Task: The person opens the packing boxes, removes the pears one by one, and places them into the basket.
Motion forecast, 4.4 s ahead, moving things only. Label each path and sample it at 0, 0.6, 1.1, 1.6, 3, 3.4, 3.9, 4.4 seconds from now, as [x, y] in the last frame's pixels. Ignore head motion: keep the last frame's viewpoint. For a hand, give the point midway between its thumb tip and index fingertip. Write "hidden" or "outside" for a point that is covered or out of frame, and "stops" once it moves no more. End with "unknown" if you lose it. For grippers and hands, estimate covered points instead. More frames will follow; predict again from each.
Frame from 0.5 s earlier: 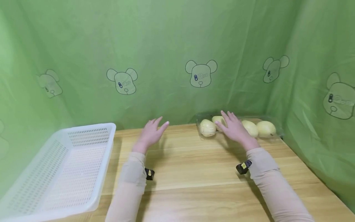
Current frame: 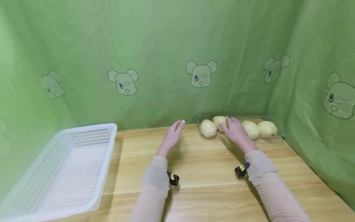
clear plastic clamshell box: [216, 126] [216, 126] [215, 126] [212, 128] [194, 137] [188, 140] [180, 145] [179, 146]
yellow pear: [209, 128] [209, 128] [208, 128] [205, 131] [187, 140] [181, 144] [173, 150] [170, 150]
yellow pear: [220, 122] [220, 122] [220, 123] [217, 125] [199, 133] [194, 136] [187, 141] [185, 142]
left hand: [192, 119] [201, 120] [203, 121] [204, 124] [185, 137] [179, 141] [171, 146] [169, 146]
right hand: [231, 119] [230, 121] [230, 122] [227, 124] [209, 134] [204, 138] [197, 145] [191, 145]

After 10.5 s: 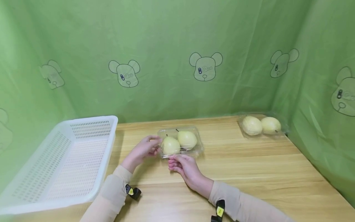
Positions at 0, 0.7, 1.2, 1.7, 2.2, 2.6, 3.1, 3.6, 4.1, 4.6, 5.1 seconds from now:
left hand: [170, 139] [172, 144] [173, 144] [174, 144] [175, 144] [177, 142] [178, 143] [180, 140] [181, 139] [178, 126] [177, 123]

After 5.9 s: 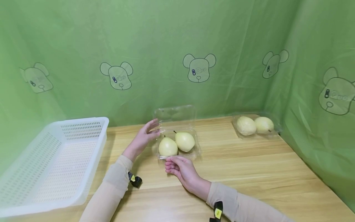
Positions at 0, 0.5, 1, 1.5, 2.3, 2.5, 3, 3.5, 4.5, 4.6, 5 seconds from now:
left hand: [167, 126] [167, 129] [166, 130] [166, 130] [165, 131] [165, 132] [165, 133] [165, 136] [164, 139] stops
right hand: [177, 158] [177, 159] [172, 161] [192, 130] [202, 134] [202, 135] [201, 138] [201, 139] stops

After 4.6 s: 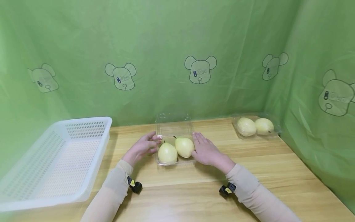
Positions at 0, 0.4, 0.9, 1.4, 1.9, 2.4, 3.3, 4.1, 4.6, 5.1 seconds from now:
left hand: [166, 139] [166, 139] [166, 140] [165, 139] [166, 135] [176, 141] [182, 148] [185, 149] stops

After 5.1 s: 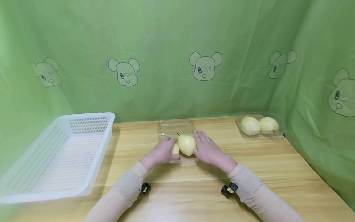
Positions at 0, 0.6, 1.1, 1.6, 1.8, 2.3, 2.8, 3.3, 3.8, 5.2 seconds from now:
yellow pear: [173, 150] [172, 149] [170, 147] [169, 143] [168, 141] [167, 139] [168, 135] [166, 128] [160, 123] [141, 116]
left hand: [188, 148] [186, 143] [185, 140] [183, 136] [182, 134] [181, 132] [182, 128] [180, 121] [175, 116] [155, 111]

